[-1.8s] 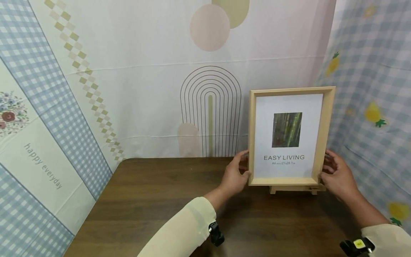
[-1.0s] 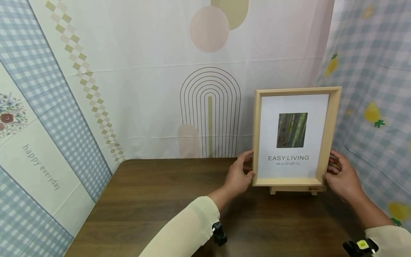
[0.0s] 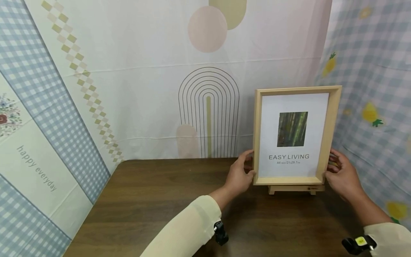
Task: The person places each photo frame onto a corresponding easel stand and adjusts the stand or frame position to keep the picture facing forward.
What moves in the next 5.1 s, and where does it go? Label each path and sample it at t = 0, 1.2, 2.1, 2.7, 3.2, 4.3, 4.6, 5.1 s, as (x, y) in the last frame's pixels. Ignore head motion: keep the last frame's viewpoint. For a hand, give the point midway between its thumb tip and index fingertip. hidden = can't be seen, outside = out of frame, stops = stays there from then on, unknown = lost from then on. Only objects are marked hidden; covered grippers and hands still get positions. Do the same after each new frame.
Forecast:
left hand: (256, 160) (259, 161) (264, 164) (264, 166) (264, 166) (265, 167) (264, 166) (263, 173)
right hand: (328, 159) (332, 161) (335, 161) (336, 161) (335, 161) (333, 162) (332, 164) (327, 174)

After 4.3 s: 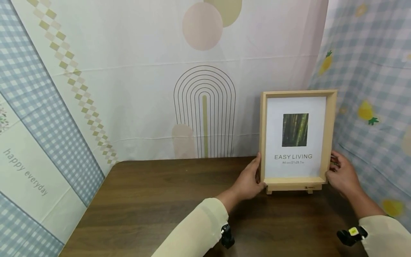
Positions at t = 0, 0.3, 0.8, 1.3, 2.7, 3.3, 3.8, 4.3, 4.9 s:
wooden photo frame with bamboo picture: (297, 138) (296, 138) (296, 138) (296, 138) (292, 138) (289, 138) (286, 139) (283, 139) (280, 139)
small wooden easel stand: (293, 188) (293, 188) (293, 188) (293, 188) (290, 188) (287, 188) (284, 188) (282, 189) (279, 189)
left hand: (264, 167) (263, 167) (261, 174) (262, 176) (259, 179) (257, 179) (254, 179) (251, 180) (249, 180)
right hand: (330, 161) (330, 163) (324, 173) (324, 174) (321, 174) (318, 174) (314, 175) (311, 175) (308, 176)

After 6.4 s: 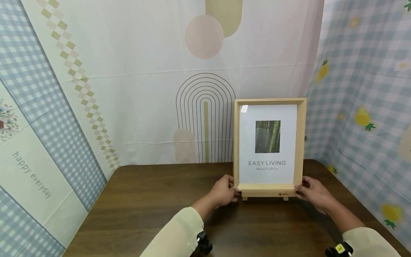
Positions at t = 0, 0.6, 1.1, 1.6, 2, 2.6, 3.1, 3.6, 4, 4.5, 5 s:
wooden photo frame with bamboo picture: (268, 144) (264, 144) (262, 144) (257, 144) (254, 145) (251, 145) (248, 144) (245, 144) (241, 145) (238, 145) (235, 145)
small wooden easel stand: (268, 194) (264, 194) (261, 195) (257, 194) (254, 195) (252, 195) (248, 195) (245, 196) (242, 195) (239, 196) (236, 196)
left hand: (239, 185) (234, 185) (231, 186) (228, 186) (224, 186) (222, 186) (219, 186) (215, 186) (213, 186) (210, 187) (206, 187)
right hand: (297, 182) (293, 182) (289, 182) (285, 182) (281, 182) (279, 182) (276, 182) (273, 182) (270, 183) (267, 183) (263, 183)

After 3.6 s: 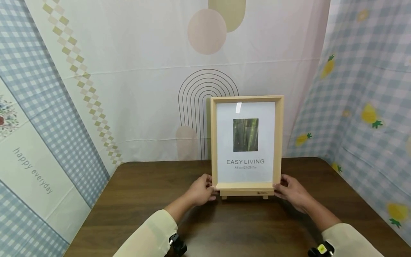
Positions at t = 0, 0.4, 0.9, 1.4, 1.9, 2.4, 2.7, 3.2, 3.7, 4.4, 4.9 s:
wooden photo frame with bamboo picture: (247, 142) (243, 142) (240, 143) (237, 142) (234, 143) (231, 142) (228, 142) (225, 143) (221, 143) (217, 142) (215, 142)
small wooden easel stand: (247, 193) (244, 193) (241, 193) (238, 194) (234, 194) (232, 194) (229, 194) (226, 193) (223, 193) (219, 193) (217, 193)
left hand: (217, 184) (214, 184) (211, 184) (207, 184) (204, 184) (201, 184) (199, 184) (196, 184) (192, 184) (189, 184) (187, 185)
right hand: (275, 181) (272, 181) (269, 181) (265, 181) (262, 181) (259, 181) (257, 182) (254, 182) (250, 181) (247, 181) (245, 182)

